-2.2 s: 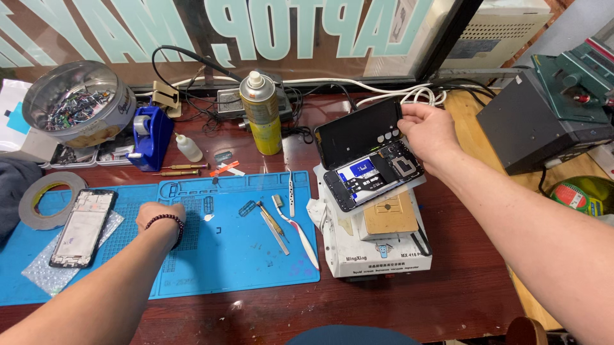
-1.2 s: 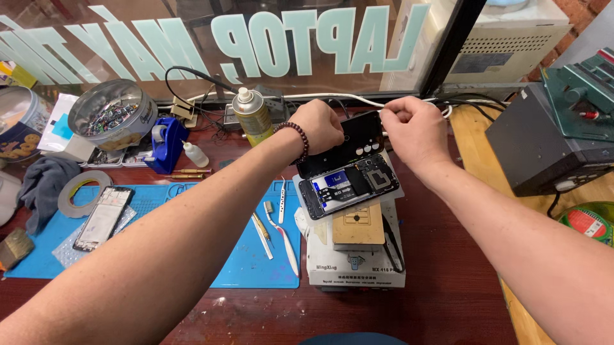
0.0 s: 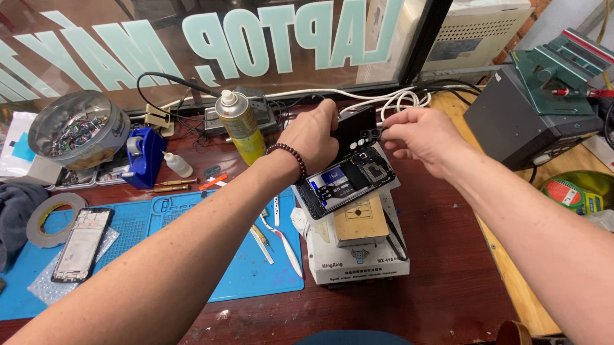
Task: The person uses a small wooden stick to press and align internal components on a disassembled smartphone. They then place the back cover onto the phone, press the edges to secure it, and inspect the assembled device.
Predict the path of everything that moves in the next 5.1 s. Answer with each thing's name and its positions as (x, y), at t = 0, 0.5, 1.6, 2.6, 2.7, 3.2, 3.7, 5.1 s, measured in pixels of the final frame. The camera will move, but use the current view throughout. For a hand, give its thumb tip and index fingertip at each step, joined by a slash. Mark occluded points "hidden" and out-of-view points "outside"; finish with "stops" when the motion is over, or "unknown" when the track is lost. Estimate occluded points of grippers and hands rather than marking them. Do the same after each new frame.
dark blue phone back cover: (345, 134) (340, 138) (347, 137) (347, 137) (346, 136) (348, 136) (338, 144) (333, 146)
small black camera lens bracket: (370, 135) (365, 156) (364, 156) (364, 159) (365, 159) (363, 161) hidden (366, 159)
left hand: (329, 138)/(330, 123) (336, 148)/(327, 128) (357, 164)/(333, 126) (358, 167)/(334, 125) (358, 167)/(334, 125) (358, 166)/(336, 125) (323, 136)/(328, 120) (306, 139)/(324, 122)
right hand: (385, 133)/(383, 127) (378, 151)/(376, 145) (374, 158)/(372, 152) (373, 156)/(377, 159) (374, 157)/(378, 162) (367, 158)/(373, 161) (358, 164)/(379, 166) (372, 166)/(372, 160)

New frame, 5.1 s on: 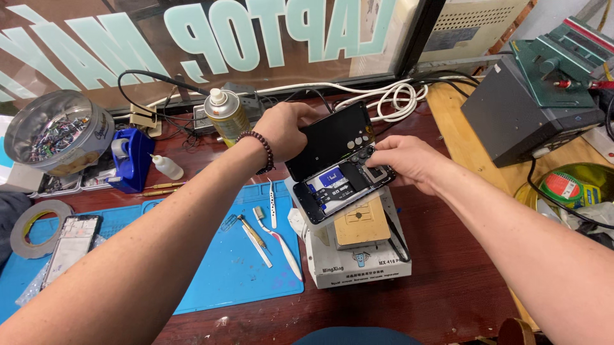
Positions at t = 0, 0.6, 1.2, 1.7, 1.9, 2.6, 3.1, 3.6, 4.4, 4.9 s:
black smartphone body: (343, 185) (343, 185) (341, 182) (343, 183) (343, 183) (349, 180) (348, 180) (349, 180) (345, 176) (351, 174)
dark blue phone back cover: (329, 142) (331, 142) (327, 141) (330, 141) (331, 143) (348, 177) (347, 177) (348, 178) (344, 176) (351, 173)
left hand: (301, 136)/(319, 118) (315, 148)/(325, 135) (303, 155)/(312, 148) (300, 132)/(314, 159) (305, 136)/(317, 160) (333, 223)/(325, 168) (334, 222)/(322, 174) (338, 222)/(322, 176) (337, 145)/(339, 157) (336, 106)/(346, 122)
right hand: (369, 162)/(369, 156) (365, 163)/(367, 156) (386, 164)/(381, 169) (387, 164)/(380, 169) (386, 167)/(381, 173) (383, 157)/(379, 155) (383, 160)/(379, 160) (381, 159)/(377, 162) (377, 120)/(365, 129) (367, 103)/(354, 120)

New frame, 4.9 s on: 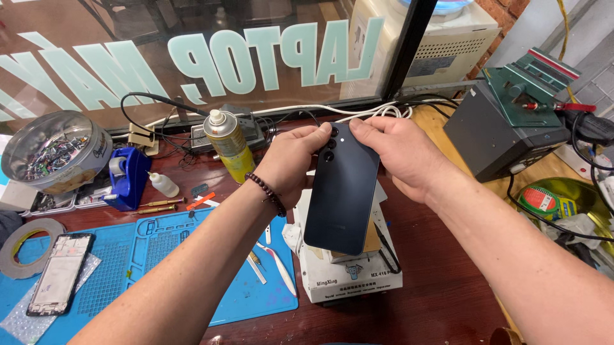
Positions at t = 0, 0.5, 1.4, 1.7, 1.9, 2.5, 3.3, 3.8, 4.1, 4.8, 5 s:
black smartphone body: (342, 188) (353, 190) (352, 172) (347, 164) (349, 164) (349, 157) (328, 143) (321, 159) (336, 172) (347, 195) (347, 195)
dark blue phone back cover: (342, 188) (353, 190) (352, 172) (347, 164) (349, 164) (349, 157) (328, 143) (321, 159) (336, 172) (347, 195) (347, 195)
left hand: (328, 125)/(337, 140) (332, 131)/(344, 146) (336, 156)/(340, 160) (327, 148)/(333, 153) (308, 125)/(325, 136) (336, 159)/(337, 155) (340, 185)/(339, 185) (270, 125)/(296, 130) (291, 138)/(303, 147) (308, 170)/(309, 180) (310, 170)/(311, 180)
right hand: (356, 123)/(345, 138) (356, 124)/(350, 137) (367, 114)/(349, 130) (356, 138)/(343, 145) (355, 138)/(342, 143) (357, 131)/(344, 143) (353, 161)/(353, 176) (352, 169)/(344, 181) (366, 174)/(359, 187) (374, 183)/(373, 195) (375, 183)/(374, 199)

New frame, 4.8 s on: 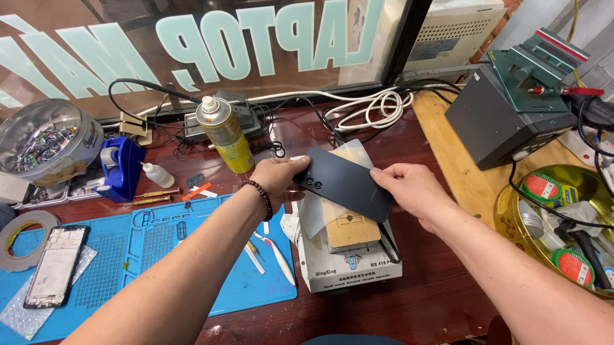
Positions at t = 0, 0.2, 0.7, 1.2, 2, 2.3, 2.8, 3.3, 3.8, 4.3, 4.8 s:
black smartphone body: (346, 184) (346, 184) (345, 183) (345, 181) (345, 183) (346, 162) (347, 171) (344, 170) (345, 171) (338, 158) (332, 171)
dark blue phone back cover: (346, 184) (346, 184) (345, 182) (345, 180) (345, 182) (346, 159) hidden hidden hidden hidden hidden
left hand: (307, 159)/(307, 170) (309, 159)/(309, 170) (302, 157)/(309, 162) (305, 160)/(311, 165) (304, 163)/(306, 159) (312, 141)/(312, 146) (333, 163)/(335, 154) (332, 161)/(333, 153) (328, 162)/(325, 156) (358, 116)/(357, 110) (348, 126)/(346, 121)
right hand: (374, 172)/(373, 185) (375, 172)/(374, 188) (345, 215)/(347, 165) (346, 211)/(344, 169) (346, 220)/(346, 172) (368, 175)/(362, 158) (356, 168)/(347, 154) (353, 163)/(346, 152) (354, 166)/(352, 148) (370, 126)/(361, 121) (365, 138)/(352, 133)

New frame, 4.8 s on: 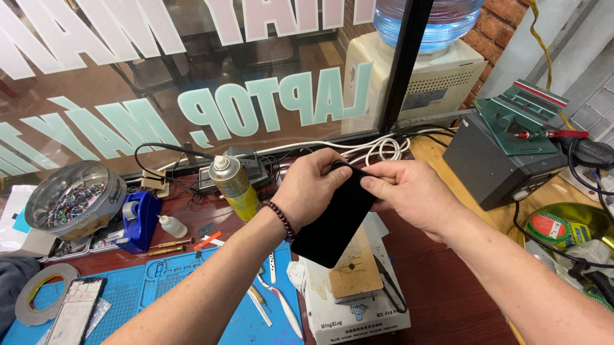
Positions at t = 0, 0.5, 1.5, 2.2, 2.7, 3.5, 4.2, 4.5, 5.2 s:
black smartphone body: (336, 215) (347, 212) (357, 210) (349, 216) (348, 215) (350, 215) (344, 215) (336, 216) (377, 216)
left hand: (348, 172)/(347, 167) (348, 163)/(348, 162) (328, 192)/(328, 183) (323, 206)/(324, 204) (321, 205)/(320, 198) (321, 205)/(317, 199) (334, 208)/(334, 196) (329, 210)/(324, 200) (368, 213)/(368, 195)
right hand: (365, 182)/(352, 178) (368, 162)/(357, 168) (345, 197)/(341, 182) (334, 205)/(335, 202) (335, 207)/(333, 194) (341, 211)/(339, 188) (348, 208)/(346, 196) (343, 210)/(342, 198) (388, 211)/(384, 194)

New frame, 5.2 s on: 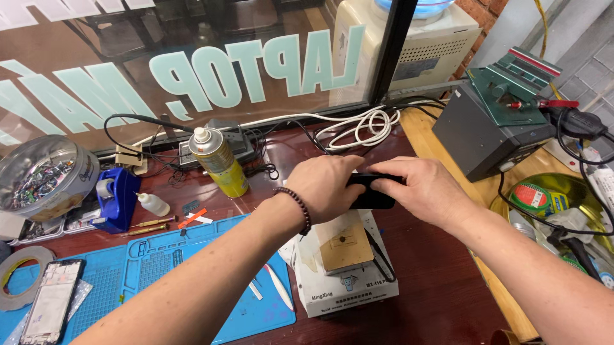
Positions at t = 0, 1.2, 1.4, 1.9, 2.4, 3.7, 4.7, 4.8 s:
black smartphone body: (366, 191) (326, 152) (317, 146) (330, 181) (356, 163) (362, 163) (277, 207) (269, 213)
left hand: (359, 187)/(358, 169) (328, 131)/(327, 134) (295, 147)/(300, 148) (306, 185)/(315, 188) (321, 188)/(332, 191) (337, 183)/(331, 169) (262, 224)/(273, 218) (237, 217)/(260, 224)
right hand: (378, 185)/(374, 168) (372, 129)/(357, 133) (368, 122)/(351, 129) (357, 140)/(346, 143) (382, 143)/(375, 136) (388, 125)/(371, 134) (282, 173)/(295, 161) (273, 179)/(287, 174)

